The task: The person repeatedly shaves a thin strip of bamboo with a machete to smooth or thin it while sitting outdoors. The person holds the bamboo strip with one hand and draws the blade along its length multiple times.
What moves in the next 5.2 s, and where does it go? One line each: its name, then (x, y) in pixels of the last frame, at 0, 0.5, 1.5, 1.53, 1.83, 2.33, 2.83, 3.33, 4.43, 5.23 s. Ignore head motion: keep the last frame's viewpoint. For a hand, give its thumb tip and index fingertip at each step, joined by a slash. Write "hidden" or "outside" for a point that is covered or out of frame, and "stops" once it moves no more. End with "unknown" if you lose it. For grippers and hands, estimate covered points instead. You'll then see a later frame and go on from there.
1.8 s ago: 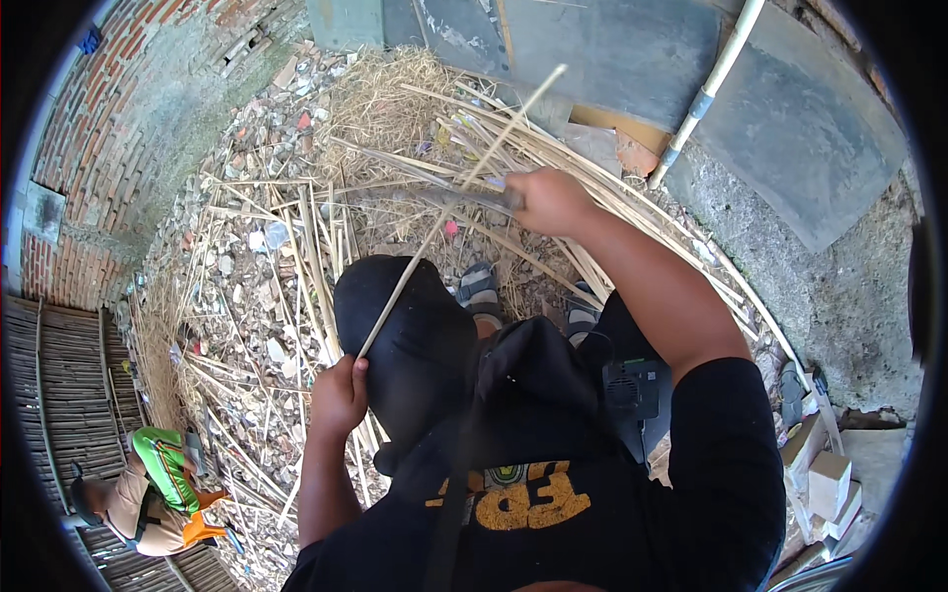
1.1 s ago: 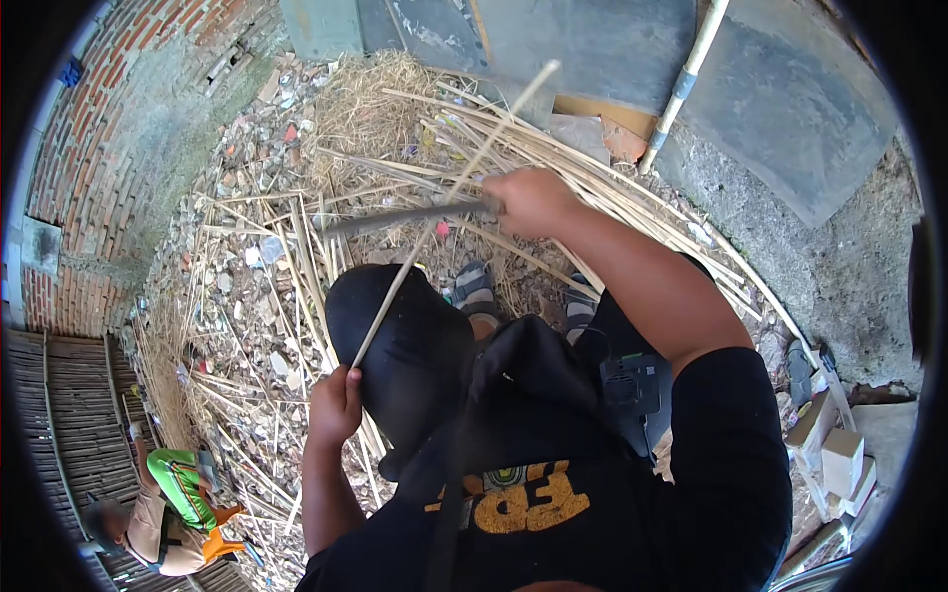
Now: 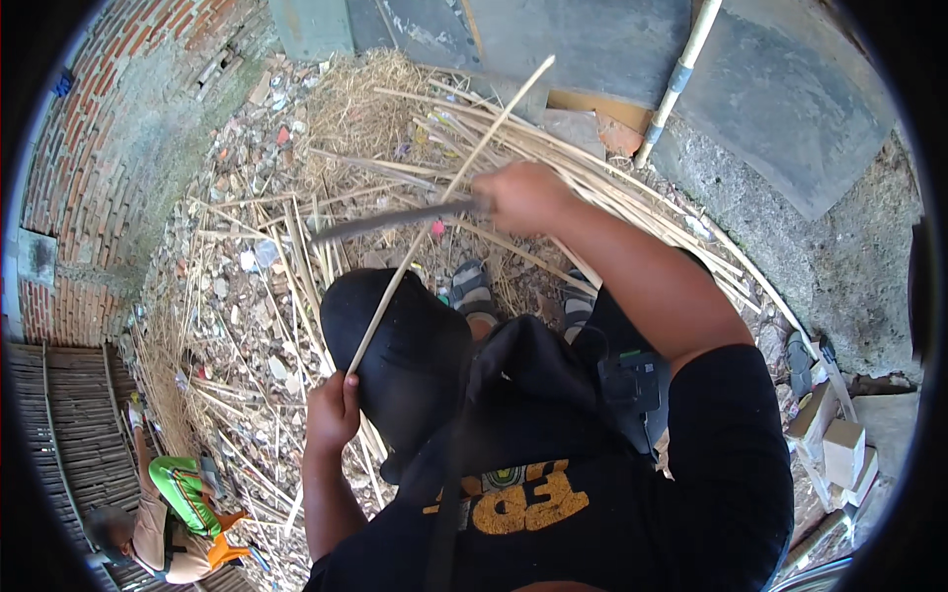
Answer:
thin bamboo strip: (425, 231) (426, 224) (431, 235) (428, 233) (424, 223) (416, 254) (402, 273) (434, 247) (419, 229) (418, 234)
machete with wooden handle: (416, 215) (464, 138) (432, 196) (445, 173) (470, 101) (463, 105) (457, 105) (446, 139) (421, 217) (408, 203)
left hand: (352, 374)/(347, 396) (352, 369)/(346, 389) (353, 373)/(350, 393) (353, 372)/(351, 392) (352, 376)/(349, 394) (357, 397)/(332, 386) (324, 456)/(318, 459) (356, 428)/(348, 431) (367, 401)/(365, 422) (371, 400)/(369, 418)
right hand: (502, 205)/(495, 191) (522, 180)/(516, 168) (517, 186)/(510, 172) (519, 183)/(512, 169) (528, 150)/(533, 135) (513, 157)/(520, 138) (513, 159)/(518, 142) (504, 176)/(511, 158) (507, 218)/(501, 198) (497, 210)/(488, 196)

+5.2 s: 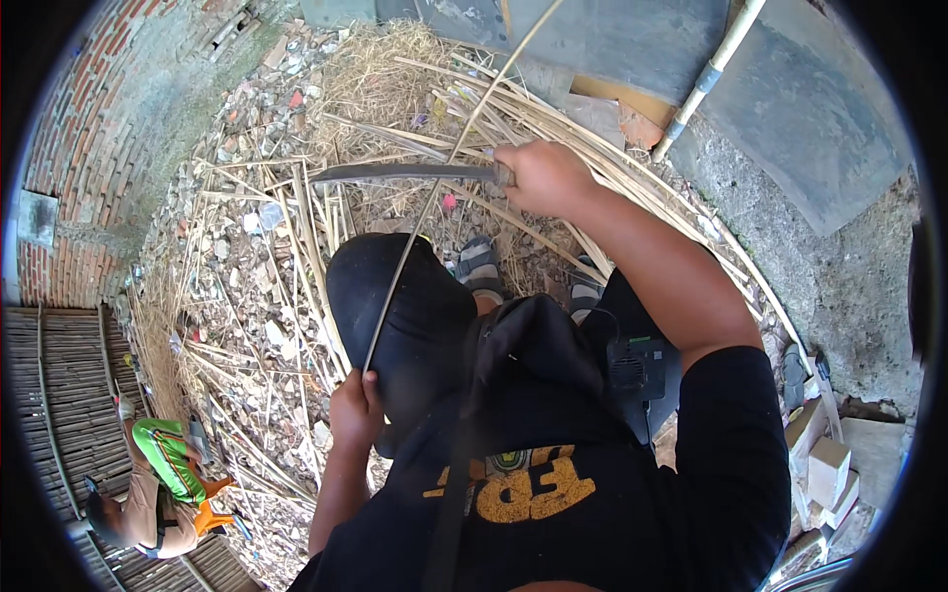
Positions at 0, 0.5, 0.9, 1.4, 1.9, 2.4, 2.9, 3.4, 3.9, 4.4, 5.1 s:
thin bamboo strip: (430, 204) (437, 207) (435, 203) (433, 190) (430, 190) (440, 205) (447, 190) (447, 182) (462, 187) (458, 181) (444, 159)
machete with wooden handle: (424, 172) (420, 198) (425, 190) (436, 152) (435, 154) (418, 205) (444, 137) (439, 128) (432, 176) (436, 196) (458, 114)
right hand: (514, 185)/(506, 171) (514, 188)/(503, 176) (513, 184)/(506, 171) (525, 166)/(522, 152) (526, 165)/(520, 156) (512, 189)/(505, 182) (536, 163)/(536, 150) (535, 144)/(529, 133) (527, 171)/(525, 157) (530, 163)/(520, 153) (546, 144)/(545, 123)

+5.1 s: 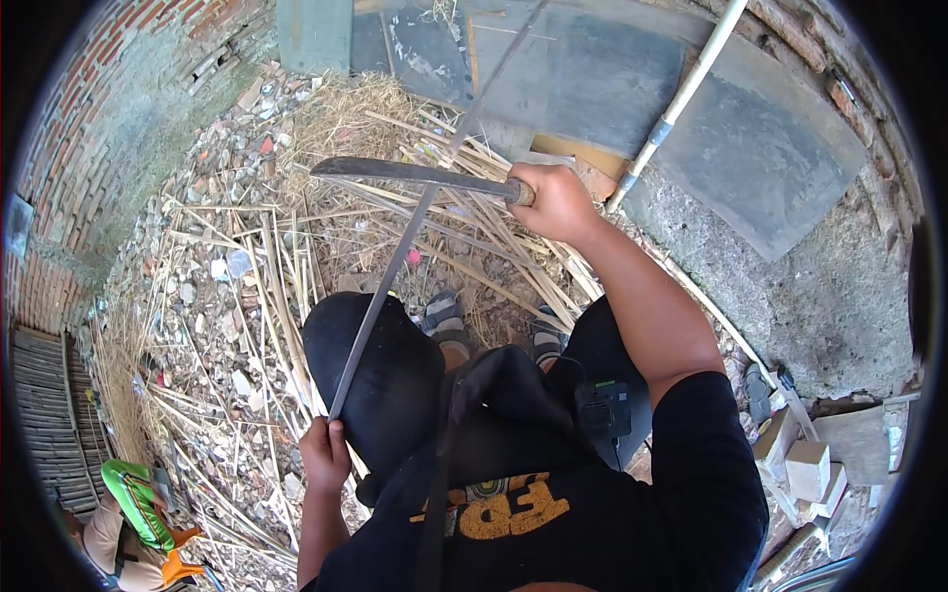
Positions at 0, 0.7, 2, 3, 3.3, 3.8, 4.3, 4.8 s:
thin bamboo strip: (418, 218) (432, 184) (448, 197) (421, 224) (432, 228) (437, 229) (437, 223) (447, 211)
machete with wooden handle: (436, 176) (440, 176) (415, 252) (411, 211) (404, 245) (392, 263) (397, 250) (408, 217)
left hand: (334, 419)/(333, 435) (326, 378)/(325, 375) (339, 370)/(340, 379) (324, 386)/(332, 405) stops
right hand: (514, 205)/(514, 185) (520, 205)/(517, 181) (501, 243)/(497, 222) (494, 237)/(490, 223) (483, 252)/(478, 236) (475, 261)/(473, 244) (479, 248)/(476, 233) (495, 223)/(492, 212)

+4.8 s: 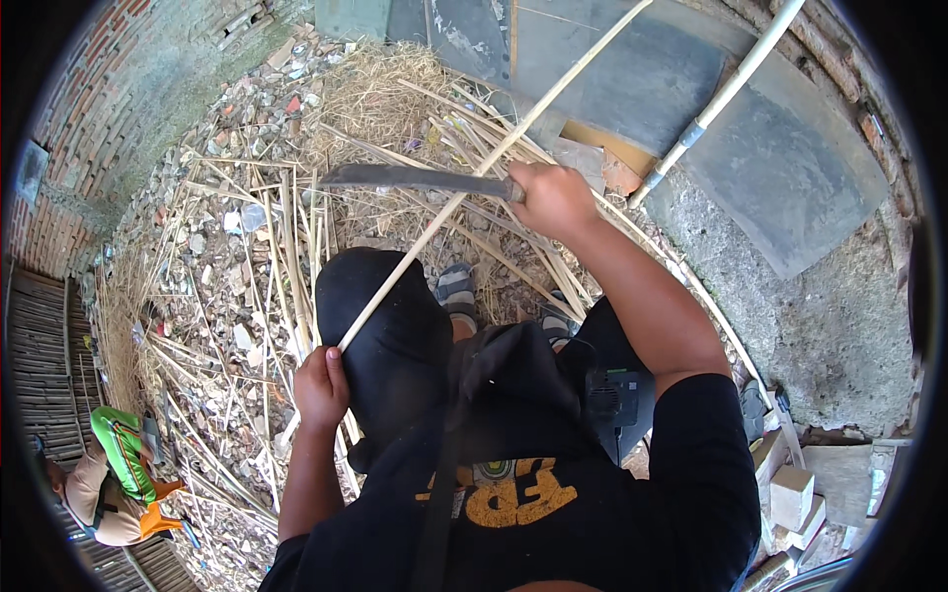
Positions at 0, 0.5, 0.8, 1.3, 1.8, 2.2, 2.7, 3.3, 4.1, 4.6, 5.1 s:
thin bamboo strip: (474, 181) (461, 176) (447, 173) (449, 201) (464, 195) (438, 196) (433, 204) (442, 209) (438, 206) (448, 207) (438, 205)
machete with wooden handle: (436, 181) (428, 216) (433, 184) (432, 199) (439, 176) (449, 167) (432, 212) (438, 206) (433, 217) (433, 218) (432, 192)
left hand: (332, 348)/(335, 361) (330, 347)/(333, 361) (328, 351)/(332, 366) (317, 385)/(322, 392) (318, 381)/(322, 393) (310, 378)/(319, 392) (317, 380)/(318, 392) (323, 370)/(324, 372) (318, 381)/(325, 393) (313, 373)/(321, 383) (317, 364)/(321, 385)
right hand: (522, 197)/(520, 186) (515, 198)/(514, 185) (525, 192)/(523, 180) (518, 213)/(514, 198) (526, 201)/(524, 186) (530, 199)/(531, 181) (523, 217)/(518, 198) (529, 213)/(526, 195) (523, 220)/(514, 204) stops

